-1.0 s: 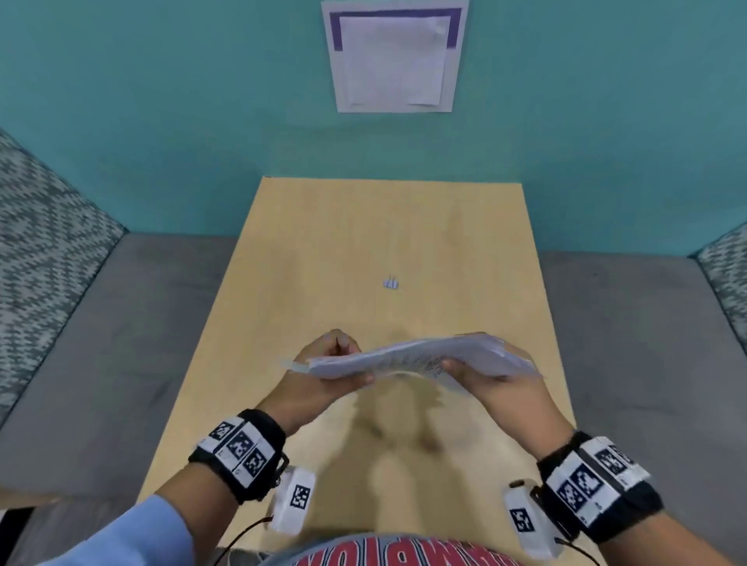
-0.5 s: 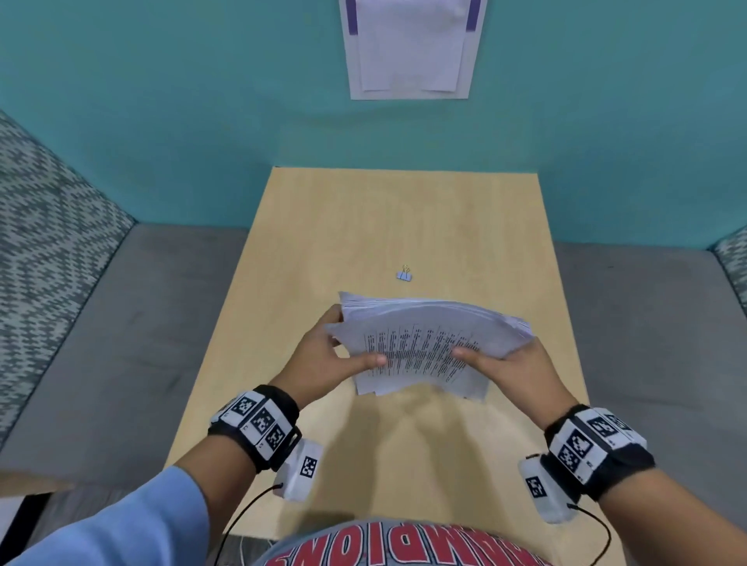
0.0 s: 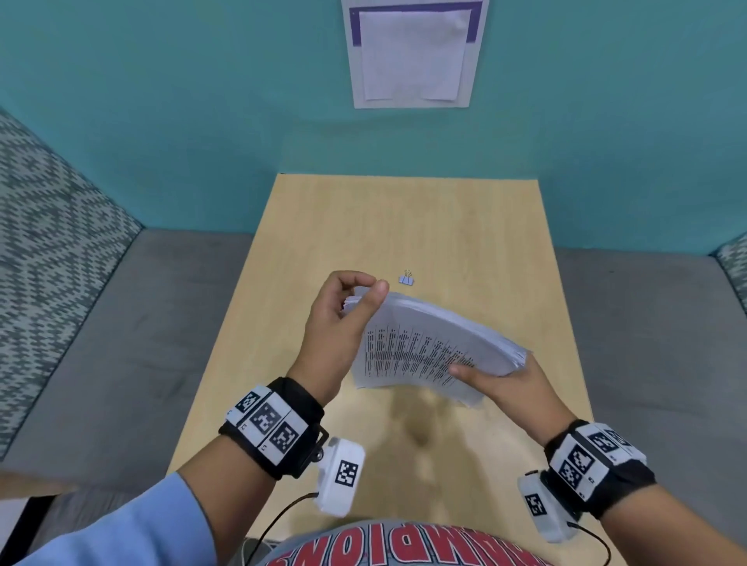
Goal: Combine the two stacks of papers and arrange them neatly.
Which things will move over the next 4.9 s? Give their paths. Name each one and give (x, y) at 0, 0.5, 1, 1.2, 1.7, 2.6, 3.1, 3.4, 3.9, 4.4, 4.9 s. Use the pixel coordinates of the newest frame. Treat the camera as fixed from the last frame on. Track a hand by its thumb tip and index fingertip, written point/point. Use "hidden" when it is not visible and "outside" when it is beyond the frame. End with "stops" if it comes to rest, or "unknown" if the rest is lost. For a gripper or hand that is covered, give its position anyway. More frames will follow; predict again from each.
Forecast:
stack of printed white papers: (426, 347) (421, 347) (430, 331) (432, 341) (423, 353) (435, 332) (418, 353) (420, 343) (412, 340) (402, 361) (413, 353)
left hand: (381, 285)/(373, 286) (361, 280)/(371, 282) (395, 310)/(397, 303) (409, 344)/(406, 331) (403, 351)/(394, 337) (346, 313)/(358, 306) (361, 365)/(360, 350) (361, 347)/(358, 343) (374, 318)/(369, 322) (368, 329)/(359, 323) (373, 320)/(384, 320)
right hand: (456, 366)/(457, 342) (452, 366)/(459, 342) (464, 340)/(462, 343) (450, 358)/(451, 352) (461, 352)/(471, 372) (517, 355)/(511, 327) (492, 381)/(484, 360) (480, 362)/(481, 354) (459, 350)/(481, 276) (428, 326)/(412, 313) (449, 334)/(440, 331)

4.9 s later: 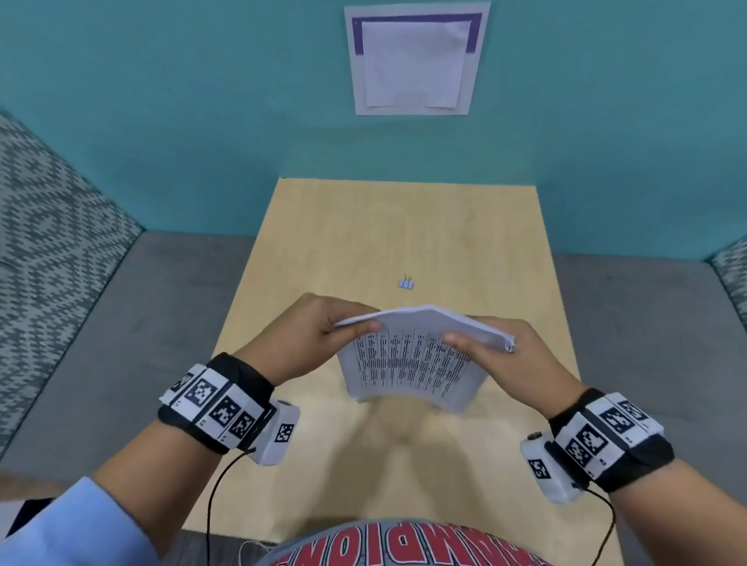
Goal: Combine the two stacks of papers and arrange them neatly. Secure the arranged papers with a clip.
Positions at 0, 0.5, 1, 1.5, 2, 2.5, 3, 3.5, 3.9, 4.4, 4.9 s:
stack of printed white papers: (414, 356) (415, 340) (402, 351) (303, 320) (277, 287) (313, 299) (429, 349) (418, 397) (414, 390) (430, 379) (409, 374)
small light blue binder clip: (406, 284) (406, 284) (406, 284) (406, 284) (399, 286) (419, 277) (489, 308) (459, 334) (443, 340) (428, 303) (419, 306)
left hand: (375, 323)/(386, 324) (373, 305)/(371, 305) (337, 287)/(345, 282) (280, 283)/(287, 284) (222, 277)/(234, 277) (276, 272)/(282, 275) (397, 296)/(407, 298) (407, 325)/(423, 322) (394, 331)/(414, 326) (384, 298)/(396, 293) (379, 293)/(391, 292)
right hand: (449, 337)/(441, 334) (452, 330)/(450, 335) (444, 320)/(439, 325) (432, 294)/(430, 291) (404, 281)/(402, 286) (426, 275)/(430, 268) (510, 329)/(505, 293) (469, 353)/(480, 343) (449, 352)/(460, 343) (432, 322)/(435, 279) (435, 292)/(458, 345)

